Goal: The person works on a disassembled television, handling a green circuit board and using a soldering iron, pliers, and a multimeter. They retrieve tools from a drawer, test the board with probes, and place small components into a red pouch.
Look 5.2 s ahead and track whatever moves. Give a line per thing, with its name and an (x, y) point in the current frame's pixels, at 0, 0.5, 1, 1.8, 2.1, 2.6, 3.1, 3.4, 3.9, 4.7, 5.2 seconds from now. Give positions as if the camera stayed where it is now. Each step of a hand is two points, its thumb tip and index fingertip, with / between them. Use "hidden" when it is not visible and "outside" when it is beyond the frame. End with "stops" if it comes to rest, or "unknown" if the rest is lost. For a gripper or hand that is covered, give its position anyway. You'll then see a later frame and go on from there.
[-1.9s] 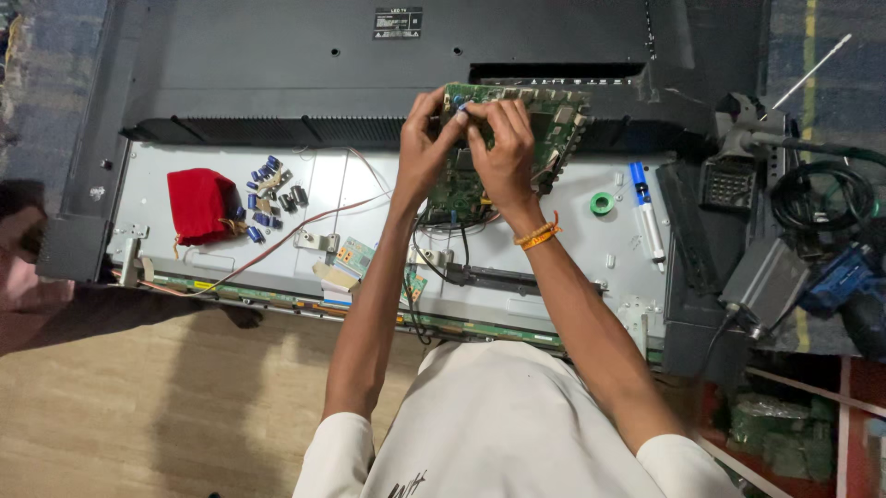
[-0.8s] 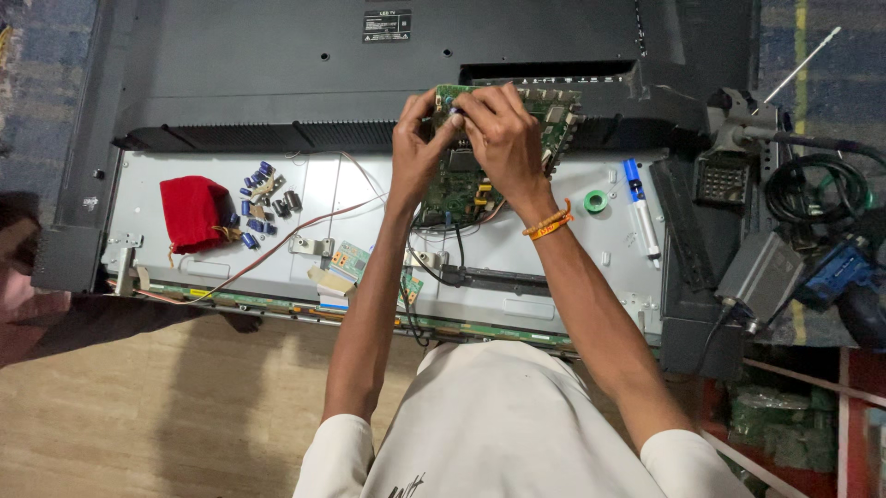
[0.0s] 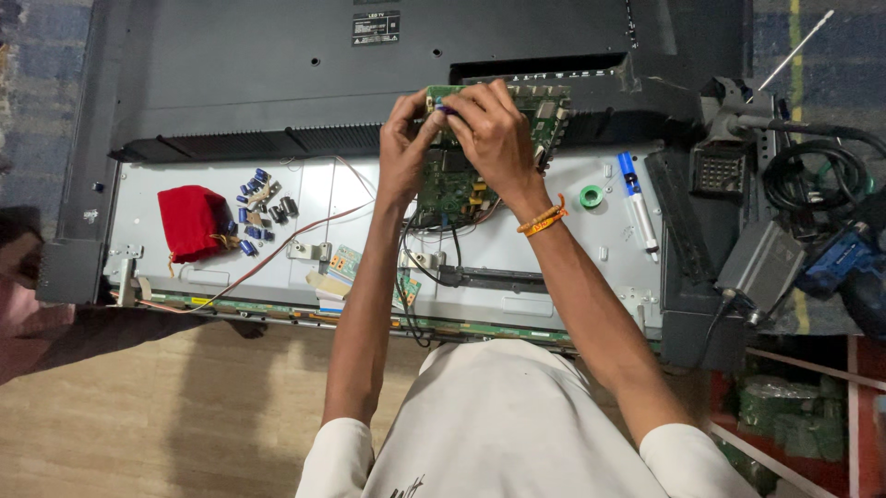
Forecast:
large green circuit board: (482, 149) (487, 152) (485, 155) (496, 168) (498, 168) (498, 172) (498, 173) (498, 178) (518, 212) (538, 249) (536, 250)
left hand: (442, 117)/(438, 92) (441, 114)/(441, 93) (440, 118)/(441, 99) (445, 165)/(445, 133) (446, 164)/(446, 137) (447, 163)/(446, 143) (448, 162)/(447, 144) (450, 168)/(449, 148) (476, 235)/(480, 205) (500, 307)/(516, 288) (505, 310)/(521, 292)
right hand: (449, 119)/(449, 100) (469, 108)/(474, 79) (466, 117)/(473, 88) (472, 156)/(483, 123) (472, 156)/(481, 123) (474, 159)/(483, 127) (474, 159)/(485, 129) (473, 172)/(485, 136) (492, 232)/(514, 207) (530, 309)/(533, 284) (534, 314)/(528, 284)

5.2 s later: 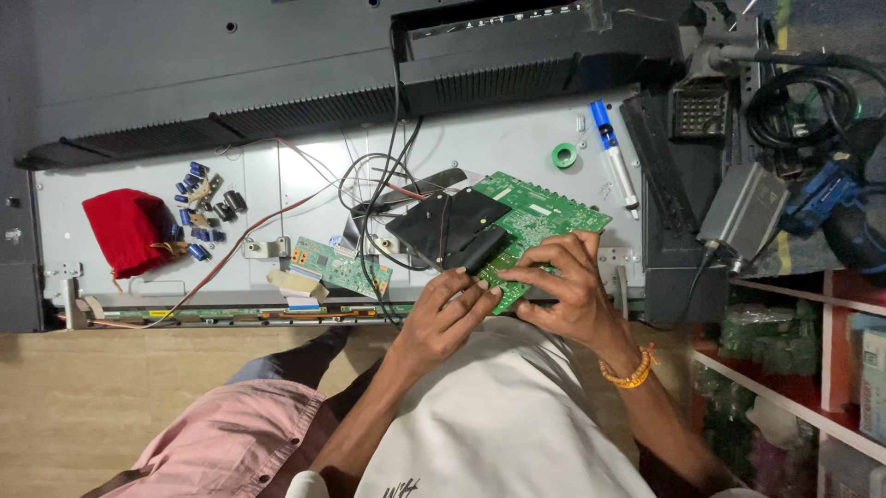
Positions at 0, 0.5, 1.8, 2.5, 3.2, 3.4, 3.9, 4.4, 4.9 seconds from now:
large green circuit board: (509, 235) (504, 225) (516, 212) (512, 221) (516, 216) (514, 217) (515, 217) (512, 218) (521, 216)
green solder wire spool: (563, 155) (563, 155) (563, 155) (563, 155) (577, 148) (576, 147) (575, 154) (575, 154) (577, 144)
gray soldering iron: (759, 54) (759, 54) (759, 54) (759, 54) (759, 54) (759, 54) (759, 54) (804, 60) (803, 192)
left hand: (483, 305)/(497, 288) (498, 309)/(510, 297) (505, 295)/(517, 300) (515, 297)/(520, 308) (521, 296)/(527, 304) (520, 295)/(525, 303) (516, 296)/(520, 306) (503, 306)/(521, 309) (600, 158)/(565, 135)
right hand: (515, 303)/(504, 275) (533, 295)/(537, 274) (578, 270)/(575, 261) (592, 254)/(589, 245) (557, 162)/(574, 126) (565, 158)/(569, 130) (723, 84)/(769, 77) (815, 50)/(806, 53) (774, 228)/(783, 188)

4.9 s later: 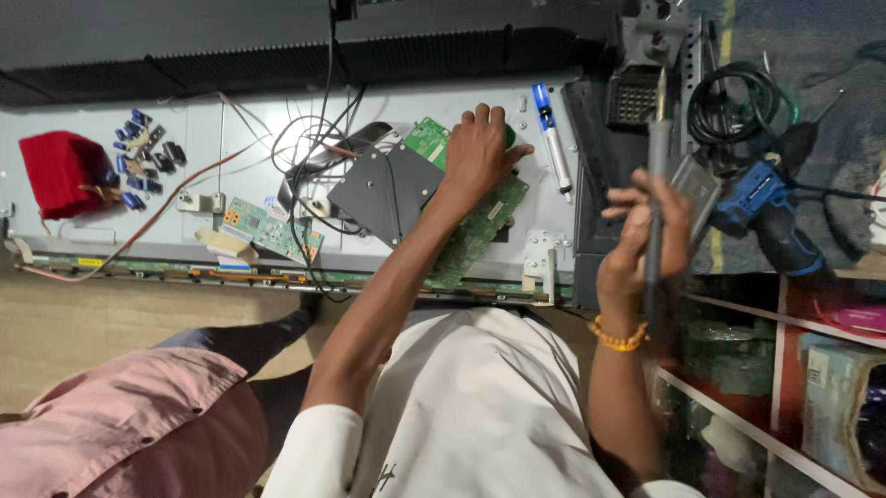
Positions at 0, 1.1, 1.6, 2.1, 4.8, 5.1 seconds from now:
large green circuit board: (435, 194) (435, 194) (435, 194) (435, 194) (406, 134) (441, 185)
green solder wire spool: (507, 136) (430, 313) (416, 300) (410, 318) (369, 288) (349, 301)
gray soldering iron: (658, 173) (498, 272) (536, 280) (489, 264) (484, 139) (470, 230)
left hand: (527, 151)/(495, 125) (451, 309)/(443, 306) (432, 284)/(423, 282) (408, 297)/(411, 305) (392, 271)/(394, 280) (376, 290)/(376, 298)
right hand: (645, 213)/(658, 177) (486, 300)/(497, 287) (533, 283)/(540, 265) (472, 293)/(486, 277) (442, 100)/(440, 105) (482, 246)/(486, 254)

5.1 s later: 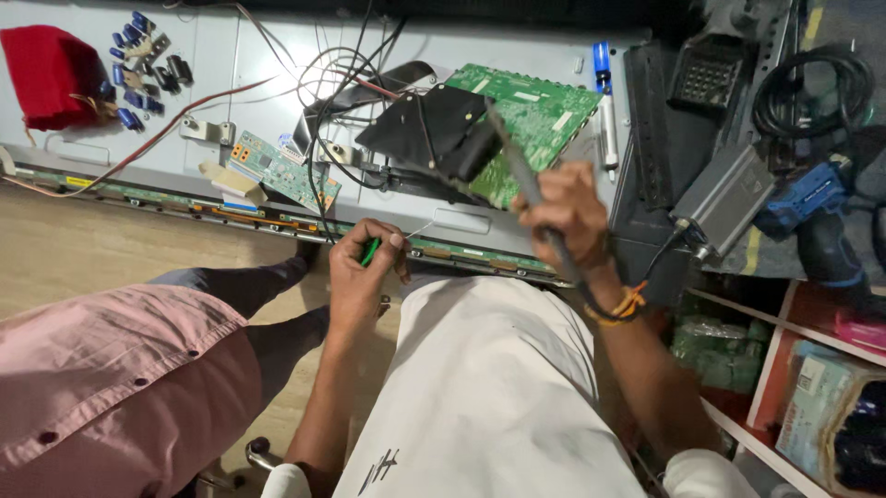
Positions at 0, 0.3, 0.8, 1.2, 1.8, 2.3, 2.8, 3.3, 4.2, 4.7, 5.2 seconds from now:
large green circuit board: (487, 133) (473, 149) stops
green solder wire spool: (371, 250) (409, 256) (444, 251) (458, 244) (462, 242) stops
gray soldering iron: (527, 183) (526, 236) (541, 248) (575, 266) (575, 255) (569, 251) (570, 248) (572, 251) (579, 249) (570, 251) (570, 252)
left hand: (400, 242)/(400, 251) (438, 247)/(432, 257) (466, 239)/(455, 241) (477, 231)/(466, 233) (478, 230)/(468, 229) stops
right hand: (525, 205)/(531, 213) (523, 247)/(525, 252) (523, 252)/(535, 252) (567, 265)/(575, 250) (563, 255)/(567, 242) (562, 251)/(565, 238) (565, 249)/(565, 237) (563, 251)/(564, 237) (572, 250)/(574, 239) (565, 252)/(566, 239) (563, 254)/(563, 240)

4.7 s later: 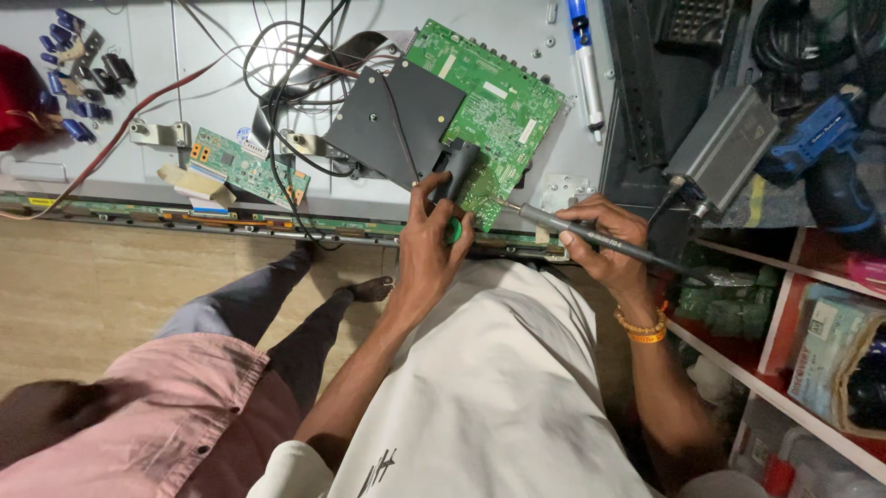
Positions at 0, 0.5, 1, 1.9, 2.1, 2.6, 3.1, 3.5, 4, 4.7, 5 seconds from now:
green solder wire spool: (453, 230) (454, 229) (413, 224) (496, 268) (477, 245) (512, 201) (617, 196) (598, 189) hidden hidden hidden
gray soldering iron: (568, 228) (568, 230) (590, 220) outside outside outside outside hidden hidden hidden hidden
left hand: (469, 215)/(457, 213) (470, 214)/(459, 212) (437, 207)/(427, 217) (510, 277)/(512, 247) (502, 252)/(505, 222) (531, 210)/(535, 170) (553, 300)/(560, 278) (467, 294)/(465, 294) (375, 316)/(377, 317) outside outside
right hand: (563, 229)/(563, 214) (560, 231)/(560, 215) (581, 222)/(580, 207) outside outside (549, 239)/(562, 181) (598, 199)/(624, 178) (582, 202)/(610, 170) (474, 266)/(470, 248) outside outside

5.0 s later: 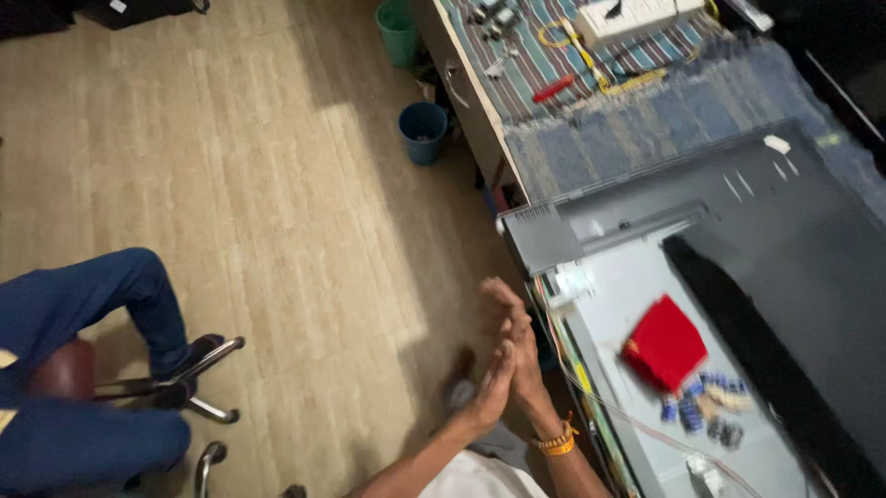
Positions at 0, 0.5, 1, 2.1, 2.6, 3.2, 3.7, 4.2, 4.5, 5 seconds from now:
blue-handled cutting pliers: hidden hidden hidden hidden outside outside outside outside outside (342, 115)
left hand: (491, 343)/(498, 318) (418, 185)/(413, 174) (268, 79)/(271, 96) outside outside outside outside outside outside (334, 89)/(338, 102)
right hand: (516, 324)/(488, 304) (393, 145)/(396, 158) outside outside outside outside outside outside outside (326, 104)/(338, 118)

